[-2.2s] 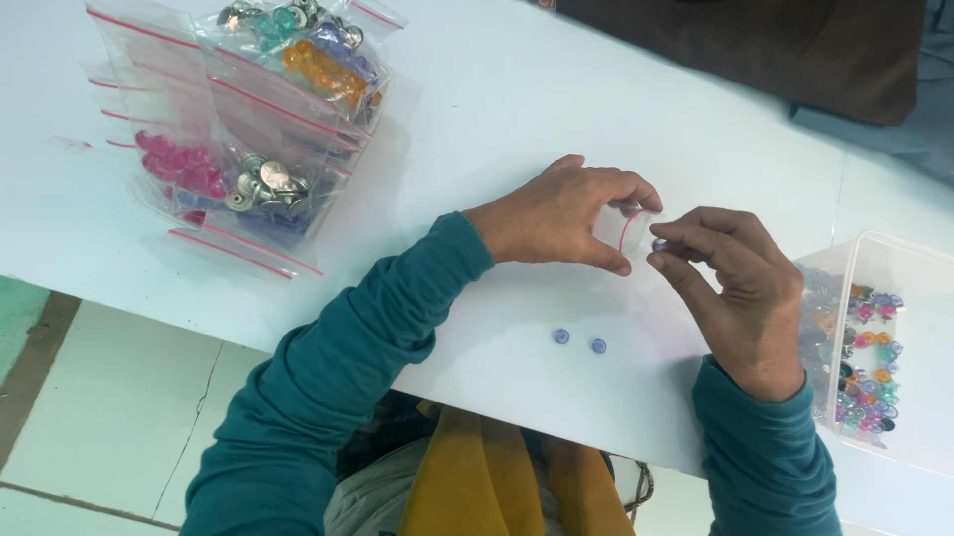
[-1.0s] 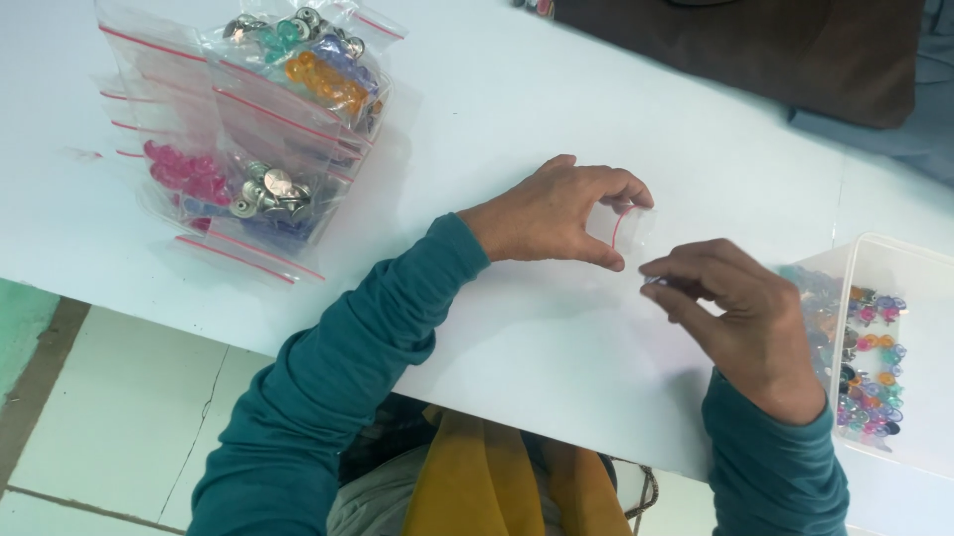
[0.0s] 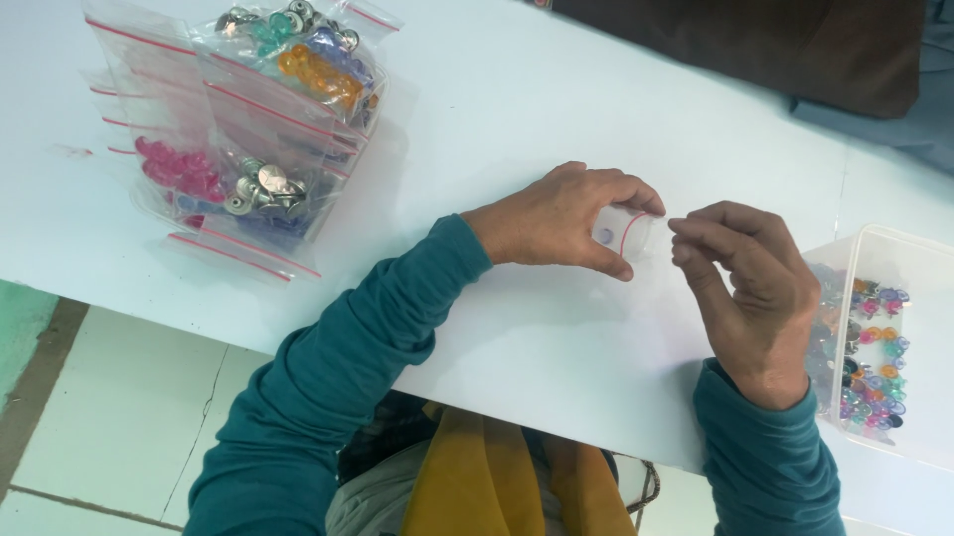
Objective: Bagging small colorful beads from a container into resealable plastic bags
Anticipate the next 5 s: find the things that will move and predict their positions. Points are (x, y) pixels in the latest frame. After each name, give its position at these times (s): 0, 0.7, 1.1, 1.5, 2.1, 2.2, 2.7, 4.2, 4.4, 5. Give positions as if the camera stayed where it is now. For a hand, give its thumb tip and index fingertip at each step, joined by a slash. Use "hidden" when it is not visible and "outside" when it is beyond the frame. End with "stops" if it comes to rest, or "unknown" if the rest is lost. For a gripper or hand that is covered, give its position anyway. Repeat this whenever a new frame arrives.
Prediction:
small clear zip bag for lavender beads: (623, 234) (643, 235) (665, 234) (683, 215) (681, 220) (683, 211) (683, 208) (679, 195) (675, 189) (686, 202)
left hand: (633, 282)/(658, 213) (657, 257)/(682, 192) (634, 237)/(627, 220) (642, 244)/(633, 228) (645, 236)/(629, 235) (643, 229)/(627, 232) (655, 234)/(627, 236) (657, 215)/(636, 227) (652, 213)/(635, 225) (664, 232)/(633, 238)
right hand: (681, 244)/(682, 226) (621, 252)/(619, 233) (654, 234)/(655, 214) (652, 222)/(652, 225) (642, 227)/(646, 234) (646, 219)/(647, 228) (649, 222)/(649, 228) (659, 213)/(664, 227) (652, 212)/(656, 212) (676, 208)/(676, 210)

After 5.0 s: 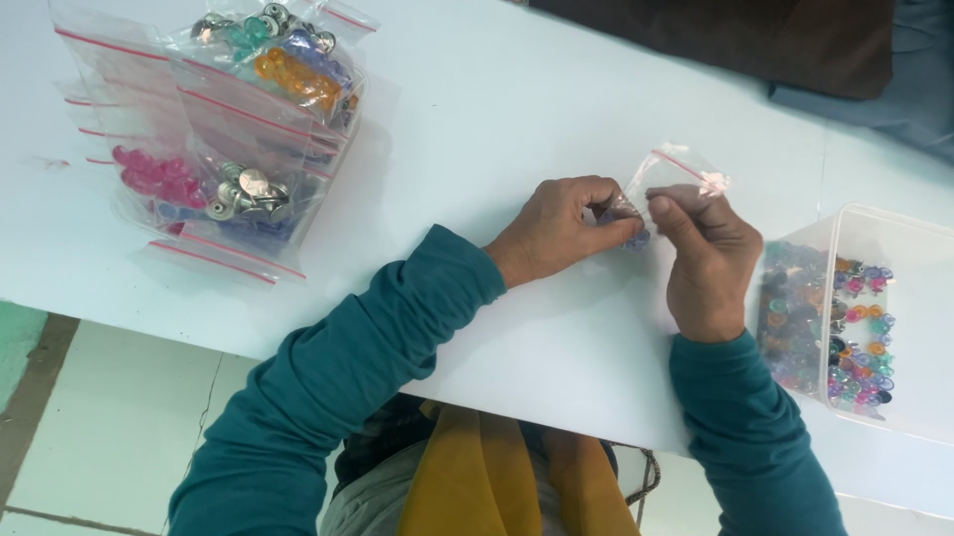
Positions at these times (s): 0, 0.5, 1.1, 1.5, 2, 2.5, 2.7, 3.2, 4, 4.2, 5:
small clear zip bag for lavender beads: (665, 194) (670, 210) (669, 190) (674, 187) (683, 181) (673, 198) (671, 192) (665, 204) (660, 204) stops
left hand: (644, 225)/(614, 232) (653, 244)/(629, 244) (648, 223)/(631, 227) (650, 207)/(641, 217) (644, 197)/(638, 206) (648, 222)/(634, 222) (644, 216)/(630, 221) (647, 217)/(637, 210) (642, 207)/(631, 209) stops
right hand: (655, 200)/(656, 203) (661, 203)/(667, 201) (636, 222)/(646, 201) (679, 193)/(670, 193) (686, 191)/(685, 198) (656, 201)/(662, 202) (693, 199)/(711, 208) (684, 198)/(692, 202) (619, 225)/(627, 213) (589, 234)/(597, 228) (652, 212)/(663, 212)

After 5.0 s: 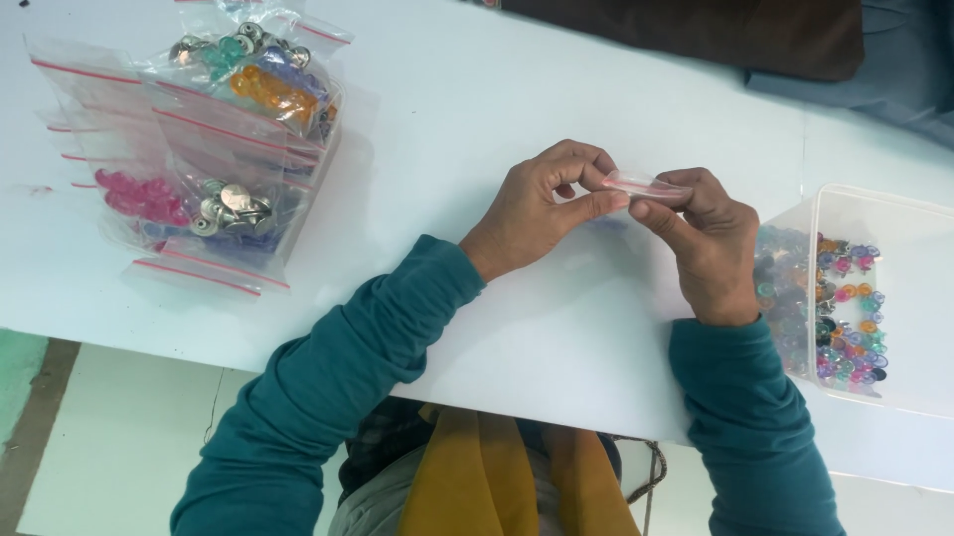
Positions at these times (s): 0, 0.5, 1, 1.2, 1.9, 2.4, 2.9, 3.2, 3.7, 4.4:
small clear zip bag for lavender beads: (635, 198) (630, 205) (631, 212) (631, 218) (629, 223) (624, 220) (633, 207) (629, 201) (630, 204) (632, 213)
left hand: (620, 199)/(612, 202) (620, 201)/(611, 202) (629, 212)/(627, 197) (626, 205)/(619, 198) (624, 204)/(615, 206) (623, 203)/(615, 205) (613, 197)/(610, 189) (607, 184)/(603, 182) (611, 189)/(605, 185) (617, 194)/(614, 194)
right hand: (633, 205)/(644, 204) (653, 197)/(659, 194) (637, 205)/(642, 202) (651, 200)/(655, 202) (654, 207)/(659, 202) (649, 213)/(655, 212) (679, 198)/(684, 200) (680, 202)/(685, 195) (683, 201)/(688, 202) (590, 224)/(602, 218)

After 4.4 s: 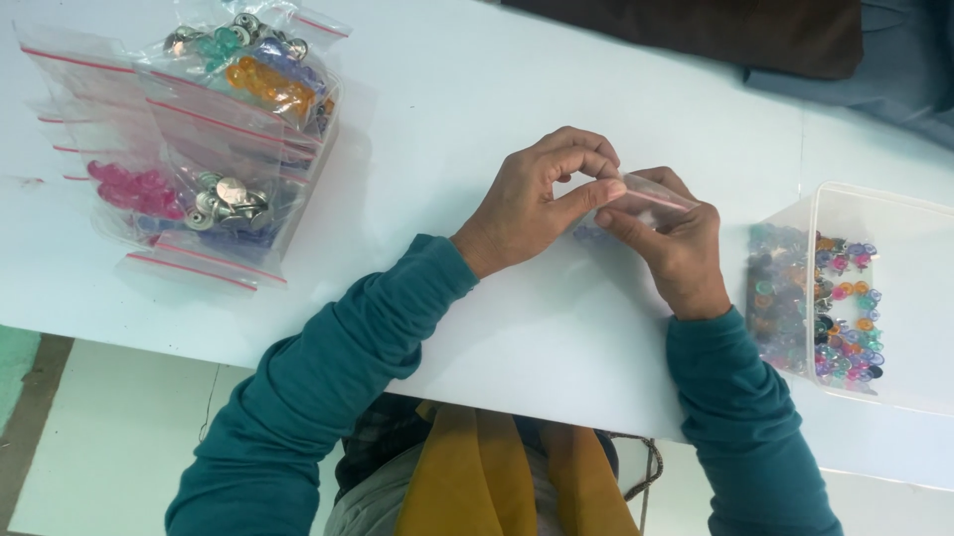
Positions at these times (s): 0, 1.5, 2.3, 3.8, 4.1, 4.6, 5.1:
small clear zip bag for lavender beads: (634, 208) (607, 201) (611, 202) (613, 208) stops
left hand: (619, 189)/(616, 189) (613, 202)/(607, 196) (618, 209)/(609, 205) (614, 182)/(612, 185) stops
right hand: (591, 220)/(603, 213) (557, 222)/(565, 226) (637, 193)/(641, 175) (623, 209)/(633, 187) (582, 218)/(589, 218) (555, 217)/(565, 218) (553, 221)/(558, 219)

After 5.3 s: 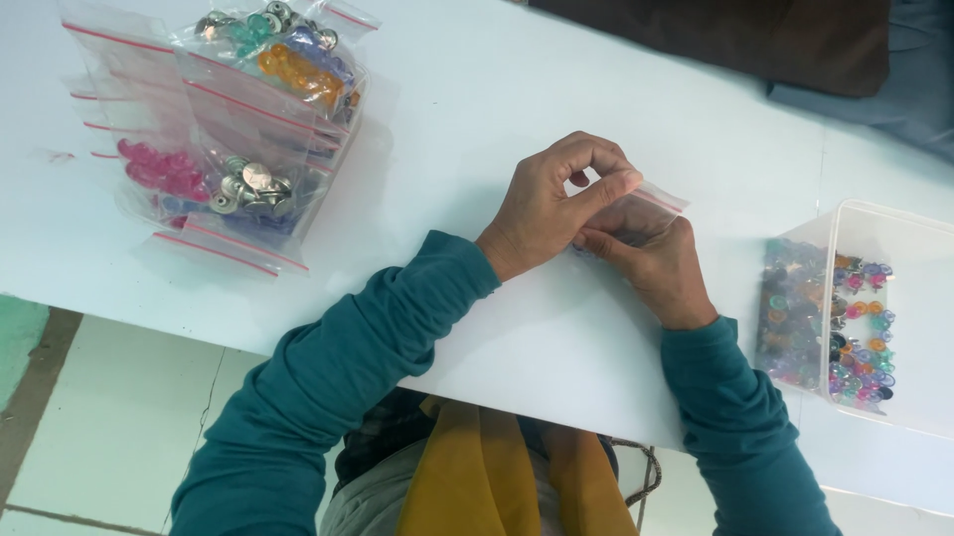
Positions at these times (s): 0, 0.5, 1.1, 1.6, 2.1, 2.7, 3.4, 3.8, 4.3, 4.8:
small clear zip bag for lavender beads: (634, 214) (628, 213) (624, 213) (629, 203) (623, 208) (626, 209) (552, 174) (338, 169) outside outside
left hand: (632, 178)/(631, 181) (627, 171)/(627, 174) (627, 166)/(625, 166) (615, 224)/(597, 225) (606, 219)/(595, 218) (608, 237)/(578, 233) (458, 332)/(475, 281) (90, 328)/(72, 290) (43, 125)/(2, 56) outside
right hand: (560, 234)/(571, 230) (574, 235)/(583, 234) (598, 223)/(602, 234) (612, 220)/(616, 228) (616, 229)/(624, 229) (608, 226)/(613, 223) (560, 188)/(559, 189) (341, 180)/(349, 190) outside outside

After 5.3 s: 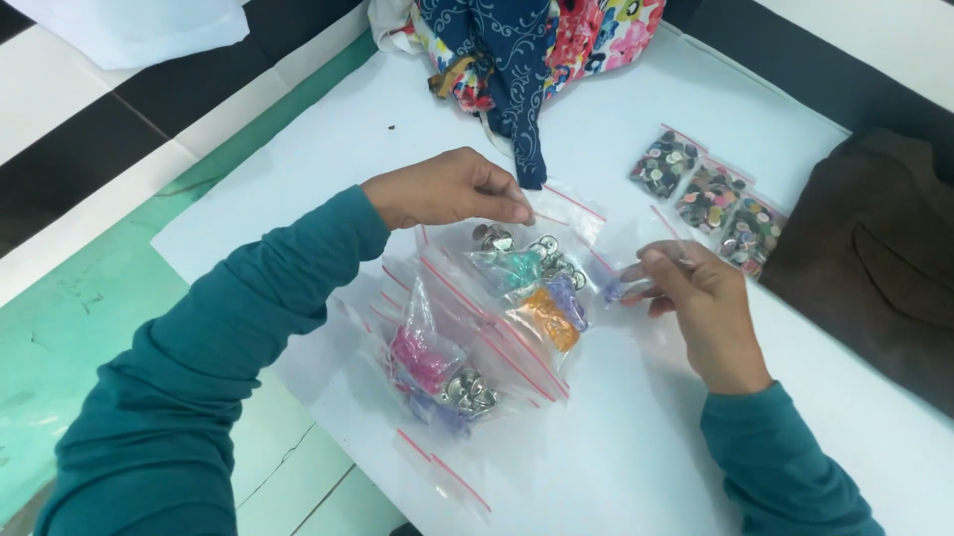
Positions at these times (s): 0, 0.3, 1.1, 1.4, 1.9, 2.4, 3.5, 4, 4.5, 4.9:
small clear zip bag for lavender beads: (641, 264) (609, 236) (549, 256) (554, 261) (565, 267) (554, 263) (548, 256) (548, 256) hidden hidden
zip bag of orange beads: (547, 320) (547, 320) (547, 320) (547, 320) (547, 320) (631, 424) (502, 307) (502, 307) hidden hidden
zip bag of purple beads: (566, 302) (566, 302) (566, 302) (566, 302) (566, 302) (629, 405) hidden hidden hidden hidden
zip bag of metal buttons: (493, 237) (491, 242) (481, 264) (495, 262) (480, 260) (472, 262) (461, 267) (461, 267) hidden hidden
left hand: (535, 220)/(533, 217) (527, 219)/(532, 219) (539, 263)/(570, 222) (540, 266)/(543, 263) (538, 240)/(554, 225) (529, 235)/(548, 218) (464, 334)/(505, 273) (489, 365)/(535, 244) outside outside
right hand: (651, 254)/(642, 253) (613, 232)/(600, 239) (560, 279)/(567, 284) (609, 312)/(613, 248) (644, 479)/(592, 399) (643, 421)/(636, 385) (522, 288)/(557, 192) (661, 270)/(728, 186) outside outside

